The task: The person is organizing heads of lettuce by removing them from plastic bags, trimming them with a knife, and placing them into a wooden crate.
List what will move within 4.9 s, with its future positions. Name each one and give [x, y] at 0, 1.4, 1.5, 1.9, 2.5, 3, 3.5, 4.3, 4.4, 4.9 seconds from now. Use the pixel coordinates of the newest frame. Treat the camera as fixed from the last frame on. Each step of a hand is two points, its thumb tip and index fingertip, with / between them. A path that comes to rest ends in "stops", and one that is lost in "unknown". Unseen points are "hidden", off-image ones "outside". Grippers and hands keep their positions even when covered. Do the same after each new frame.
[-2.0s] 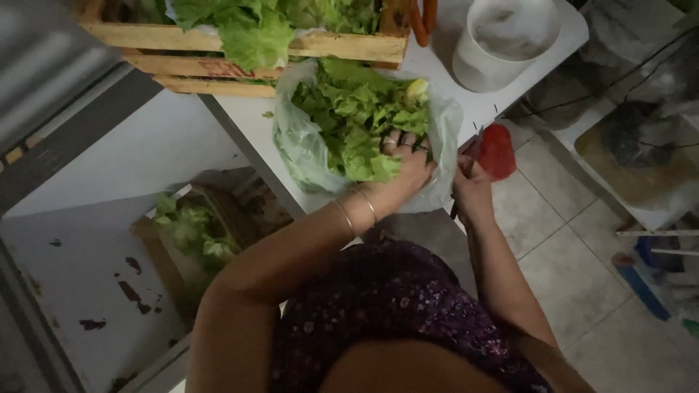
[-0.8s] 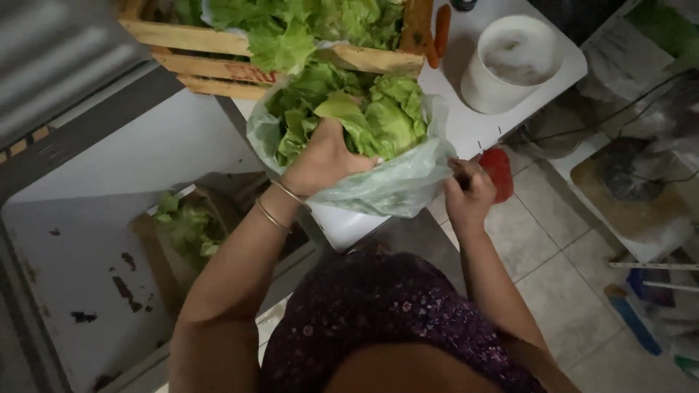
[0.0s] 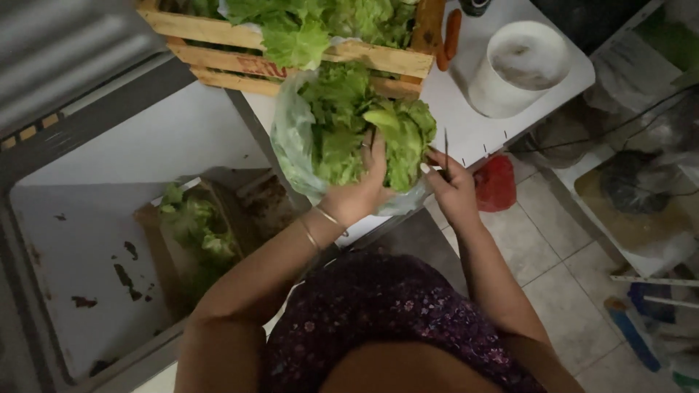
head of green lettuce: [377, 136] [341, 109] [336, 117] [326, 127] [322, 100] [353, 114] [432, 84] [395, 64] [384, 59] [311, 101]
pale green plastic bag: [344, 164] [381, 169] [382, 171] [392, 172] [353, 196] stops
small black-handled knife: [447, 164] [459, 157] [457, 157] [459, 157] [486, 137] [407, 141] [438, 161] [449, 79] [433, 95] [404, 101]
left hand: [342, 169]/[392, 187] [297, 96]/[315, 91] [329, 116]/[318, 83] [306, 109]/[301, 76] [271, 88]/[251, 49] [340, 143]/[320, 118] [324, 141]/[331, 120] [345, 181]/[325, 160] [333, 145]/[281, 93] [316, 134]/[281, 86]
right hand: [427, 166]/[428, 151] [437, 165]/[441, 165] [435, 166]/[438, 166] [440, 164]/[443, 159] [461, 135]/[462, 121] [367, 140]/[415, 90] [493, 93]/[465, 78] [418, 76]/[463, 56] [405, 74]/[457, 53] [404, 70]/[388, 78]

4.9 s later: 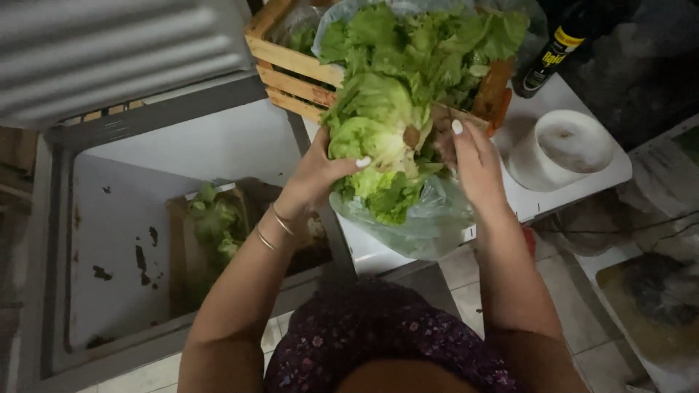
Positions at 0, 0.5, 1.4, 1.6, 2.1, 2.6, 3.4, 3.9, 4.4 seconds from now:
head of green lettuce: [377, 131] [378, 133] [375, 121] [371, 123] [346, 132] [374, 145] [327, 115] [380, 119] [442, 93]
small black-handled knife: [458, 149] [432, 149] [422, 127] [430, 150] [427, 163] [429, 130] [442, 149] [468, 148] hidden
bunch of loose lettuce leaves: [395, 199] [395, 199] [395, 199] [395, 199] [399, 187] [395, 202] [401, 180] [388, 190] [388, 190]
left hand: [378, 158]/[351, 114] [382, 170]/[348, 118] [378, 166]/[325, 98] [370, 156]/[332, 105] [343, 180]/[310, 115] [376, 195]/[328, 109] [267, 111]/[324, 103] [308, 105]/[365, 89] [365, 111]/[355, 86]
right hand: [461, 123]/[444, 128] [408, 164]/[442, 160] [428, 132]/[432, 167] [445, 130]/[432, 152] [408, 187]/[438, 164] [406, 158]/[413, 120] [423, 192]/[435, 138] [422, 179]/[476, 84] [416, 125]/[452, 77]

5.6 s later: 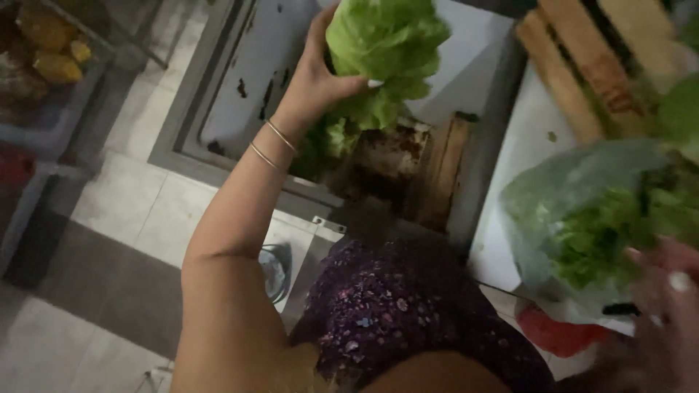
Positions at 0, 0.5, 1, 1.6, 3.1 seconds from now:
head of green lettuce: [384, 46] [326, 97] [326, 130] stops
small black-handled knife: hidden hidden [592, 354] [695, 385] hidden
bunch of loose lettuce leaves: [606, 235] [606, 235] [606, 235] [606, 235] [632, 228]
left hand: [371, 79]/[342, 9] [325, 111]/[294, 83] [360, 164]/[351, 156] [456, 159]/[468, 142] [616, 242]/[619, 253]

